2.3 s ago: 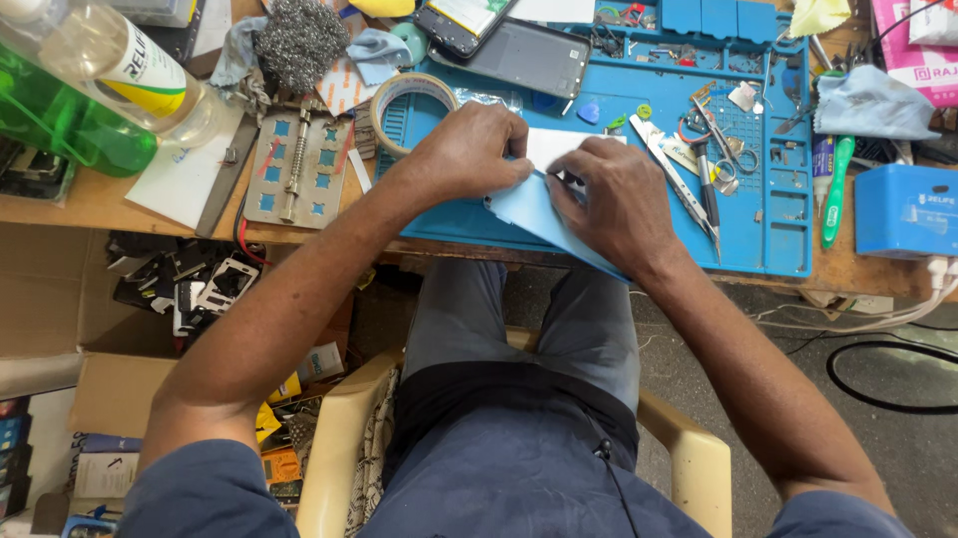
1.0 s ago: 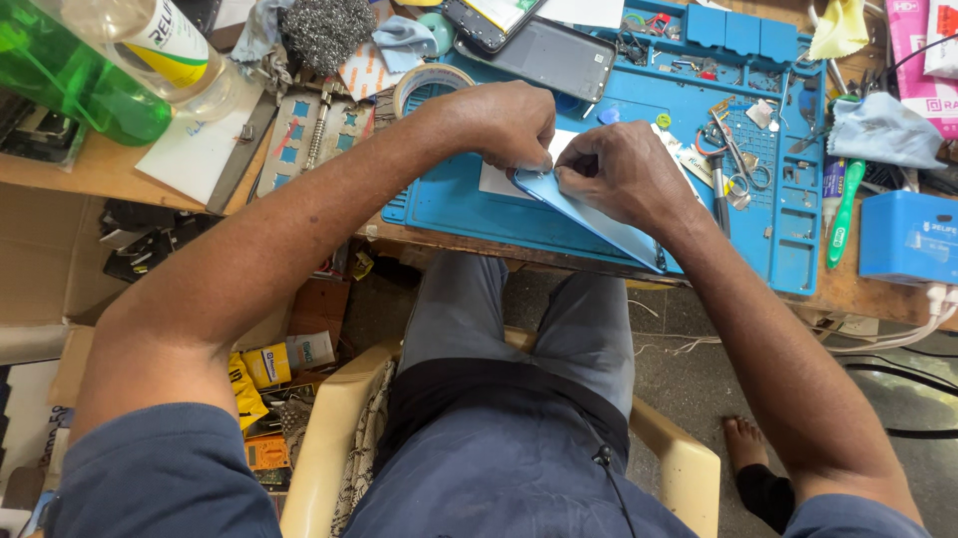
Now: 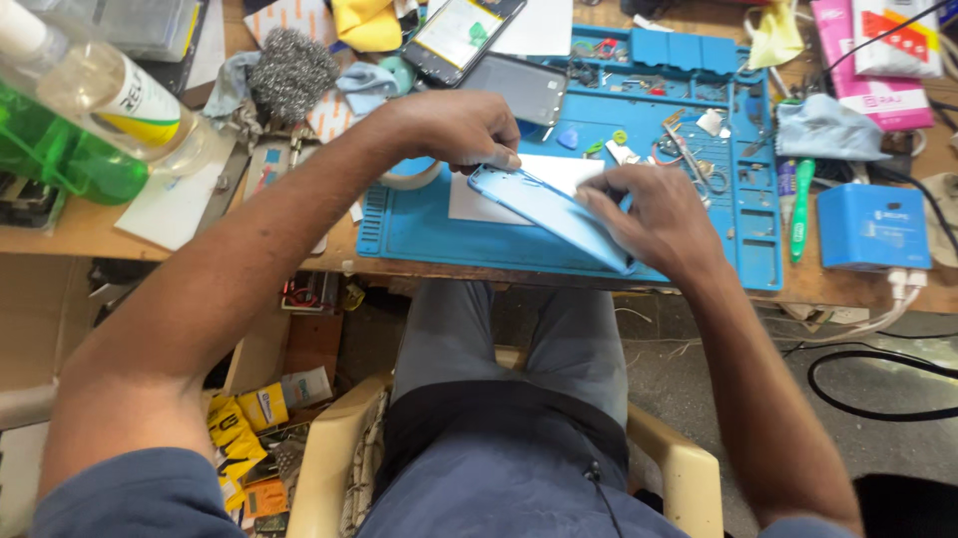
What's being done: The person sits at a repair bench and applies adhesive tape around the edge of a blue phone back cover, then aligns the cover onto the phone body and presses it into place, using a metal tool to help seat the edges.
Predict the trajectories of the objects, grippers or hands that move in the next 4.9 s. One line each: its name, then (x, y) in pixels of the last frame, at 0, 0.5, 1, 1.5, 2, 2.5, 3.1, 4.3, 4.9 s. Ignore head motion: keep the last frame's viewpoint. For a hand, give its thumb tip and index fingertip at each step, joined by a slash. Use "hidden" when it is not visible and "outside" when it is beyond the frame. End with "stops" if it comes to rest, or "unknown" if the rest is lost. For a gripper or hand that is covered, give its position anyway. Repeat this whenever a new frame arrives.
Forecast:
light blue phone back cover: (549, 217) (558, 151) (509, 164) (518, 175) stops
long metal tweezers: hidden hidden hidden (618, 168) (682, 159) (643, 153) (617, 149) (623, 137) (616, 144)
left hand: (506, 174)/(495, 178) (519, 102)/(556, 101) (479, 163)/(506, 152) (501, 179)/(527, 171) (510, 173)/(531, 146) stops
right hand: (578, 197)/(580, 187) (602, 208)/(587, 208) (665, 201)/(658, 191) (651, 209)/(666, 185) (668, 167)/(678, 162) (589, 153)/(594, 147) (558, 143)/(557, 137) (574, 137)/(574, 136) (569, 140)/(571, 140)

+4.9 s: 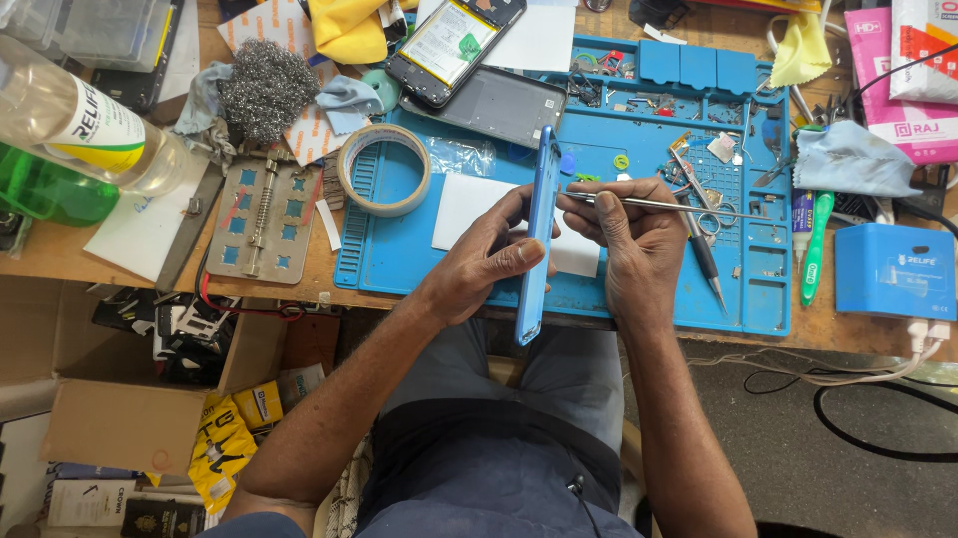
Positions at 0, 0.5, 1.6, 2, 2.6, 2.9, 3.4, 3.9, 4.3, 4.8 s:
light blue phone back cover: (539, 235) (541, 232) (539, 231) (538, 229) (534, 226) (465, 241) (386, 267) (396, 257) (404, 247) (406, 222)
black phone body with printed screen: (455, 42) (455, 42) (455, 42) (455, 42) (455, 42) (455, 42) (452, 27) (546, 61) (627, 90) (562, 244)
long metal tweezers: (662, 205) (664, 209) (663, 257) (665, 258) (707, 218) (667, 245) (659, 231) stops
left hand: (529, 248)/(549, 191) (531, 247)/(551, 191) (529, 243)/(548, 192) (526, 240)/(544, 188) (522, 241)/(544, 185) (433, 246)/(472, 190) (326, 288)/(389, 244) (441, 42)/(501, 21) (349, 244)/(421, 218) (350, 225)/(431, 202)
right hand: (604, 194)/(605, 192) (605, 197)/(607, 195) (590, 244)/(589, 239) (596, 245)/(596, 238) (645, 240)/(675, 194) (668, 251)/(701, 212) (367, 35)/outside outside (635, 115)/(602, 49) (551, 261)/(545, 203)

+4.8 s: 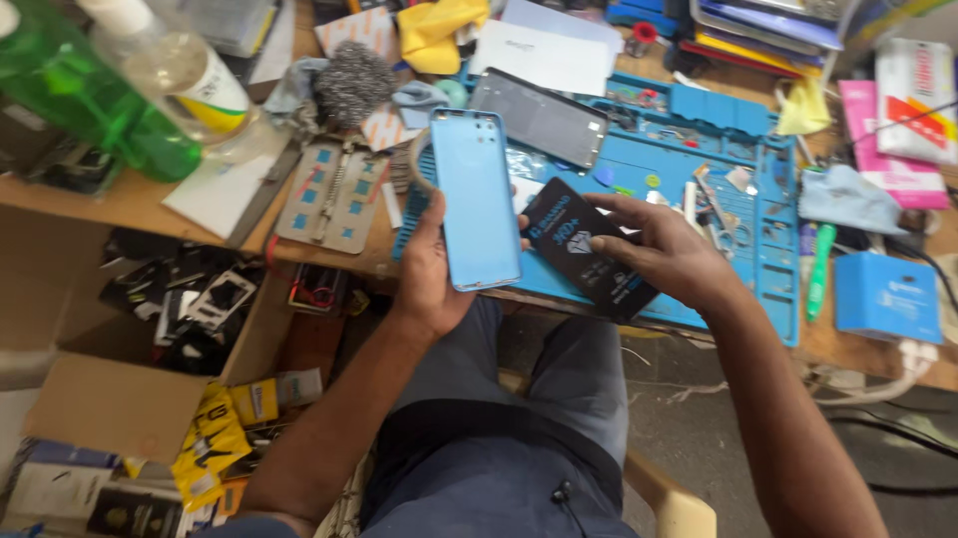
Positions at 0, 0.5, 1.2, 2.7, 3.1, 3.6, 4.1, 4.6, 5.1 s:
light blue phone back cover: (476, 199) (474, 203) (527, 209) (540, 215) (604, 217) (597, 205) (591, 191) (593, 204) (593, 211)
black phone body with printed screen: (590, 250) (560, 251) (604, 200) (566, 215) (605, 222) (623, 213) (615, 211) (615, 220) (604, 228)
left hand: (431, 194)/(498, 186) (434, 196)/(491, 183) (503, 205)/(545, 205) (555, 228)/(554, 174) (561, 219)/(576, 195) (569, 137)/(582, 127) (561, 179)/(560, 158) (567, 207)/(565, 185) (573, 213)/(572, 196)
right hand: (594, 249)/(587, 203) (559, 299)/(576, 226) (615, 208)/(619, 182) (562, 232)/(573, 162) (634, 176)/(630, 156) (615, 208)/(662, 141) (619, 227)/(623, 203) (619, 228)/(620, 210) (620, 239)/(622, 214)

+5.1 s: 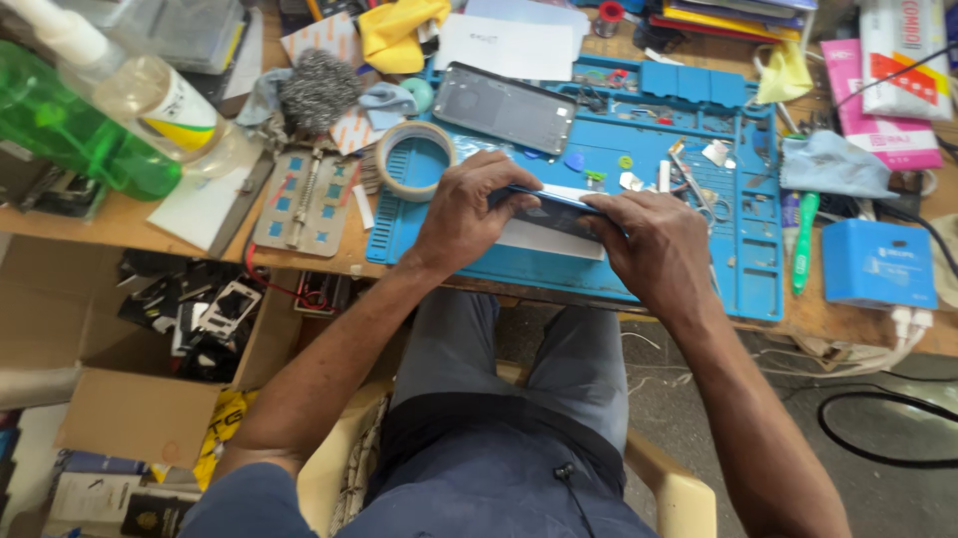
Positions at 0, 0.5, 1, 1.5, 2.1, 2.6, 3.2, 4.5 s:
light blue phone back cover: (557, 199) (572, 173) (601, 172) (571, 169) (549, 168) (535, 188) (524, 185) (600, 199)
black phone body with printed screen: (554, 215) (563, 193) (586, 207) (567, 206) (545, 208) (531, 208) (525, 204) (594, 214)
left hand: (536, 202)/(533, 185) (524, 185)/(522, 171) (588, 173)/(598, 151) (554, 178)/(566, 153) (533, 172)/(544, 146) (502, 190)/(505, 172) (513, 196)/(515, 171) (567, 205)/(570, 189)
right hand: (588, 225)/(588, 199) (630, 211)/(648, 179) (608, 189)/(619, 160) (578, 192)/(586, 160) (548, 191)/(553, 160) (557, 205)/(560, 187) (543, 201)/(546, 181) (616, 226)/(627, 187)

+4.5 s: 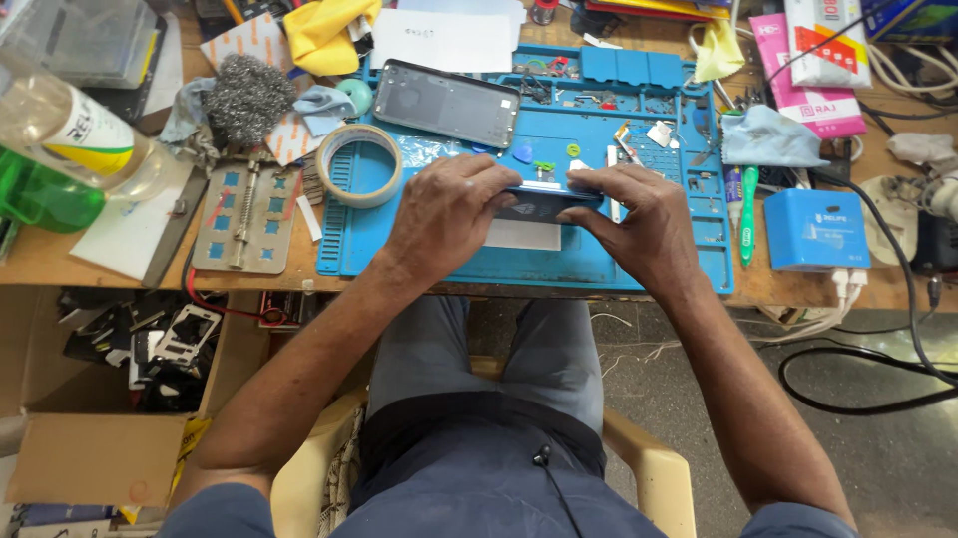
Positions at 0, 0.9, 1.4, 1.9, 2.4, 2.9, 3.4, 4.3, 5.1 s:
light blue phone back cover: (545, 190) (560, 162) (496, 209) (503, 207) (518, 205) (353, 274) (320, 299) (449, 178) (466, 191)
black phone body with printed screen: (540, 206) (546, 204) (495, 224) (500, 224) (515, 220) (320, 282) (293, 310) (451, 196) (466, 204)
dark grey phone back cover: (446, 105) (446, 105) (446, 105) (446, 105) (446, 105) (450, 104) (508, 35) (533, 75) (533, 75)
small SIM card tray: hidden hidden hidden hidden hidden hidden (480, 113) hidden (559, 200)
left hand: (513, 200)/(514, 182) (542, 167)/(554, 148) (452, 222)/(447, 188) (475, 222)/(476, 194) (459, 232)/(426, 170) (302, 295)/(305, 260) (267, 322)/(271, 285) (428, 201)/(432, 173) (440, 205)/(453, 185)
right hand: (564, 216)/(570, 176) (564, 175)/(572, 147) (547, 237)/(548, 213) (538, 227)/(532, 200) (574, 237)/(577, 214) (524, 151)/(520, 135) (581, 65)/(590, 61) (507, 100)/(515, 99) (559, 206)/(560, 197)

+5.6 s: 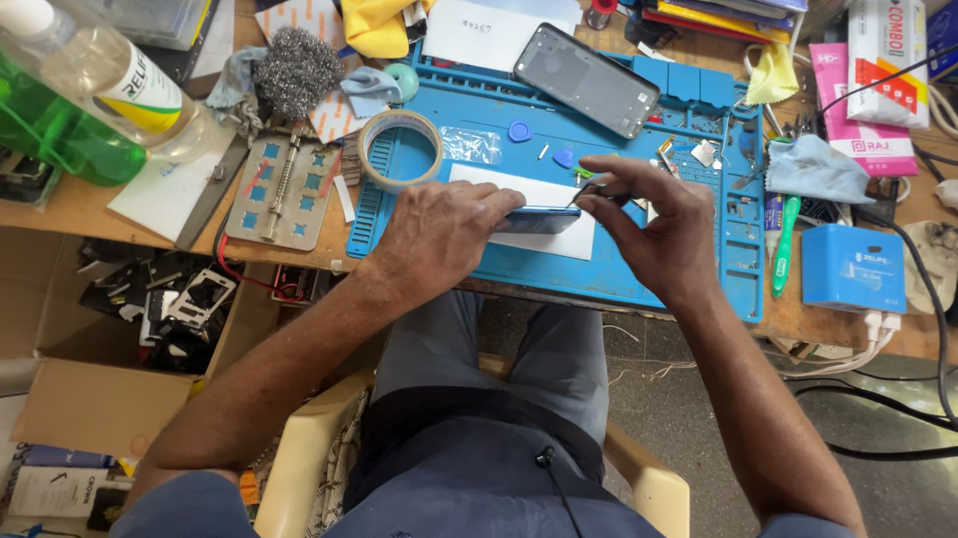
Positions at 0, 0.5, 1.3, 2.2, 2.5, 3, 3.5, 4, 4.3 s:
light blue phone back cover: (527, 211) (529, 203) (529, 198) (527, 202) (528, 203) (531, 208) (536, 190) (541, 170) (515, 186)
black phone body with printed screen: (525, 223) (526, 218) (527, 214) (524, 218) (522, 220) (528, 223) (518, 140) (502, 175) (512, 191)
small SIM card tray: (578, 196) (562, 184) (573, 182) (558, 194) (553, 198) hidden hidden hidden hidden
left hand: (495, 214)/(516, 200) (498, 211)/(516, 196) (499, 207)/(519, 187) (488, 207)/(516, 191) (486, 206)/(519, 189) (491, 210)/(519, 193) (494, 128)/(498, 91) (472, 116)/(474, 106) (484, 168)/(472, 129)
right hand: (584, 201)/(591, 164) (576, 185)/(572, 165) (595, 182)/(582, 172) (578, 192)/(554, 194) (556, 213)/(542, 169) (566, 224)/(561, 191) (531, 214)/(542, 167) (521, 227)/(562, 161) (558, 218)/(565, 201)

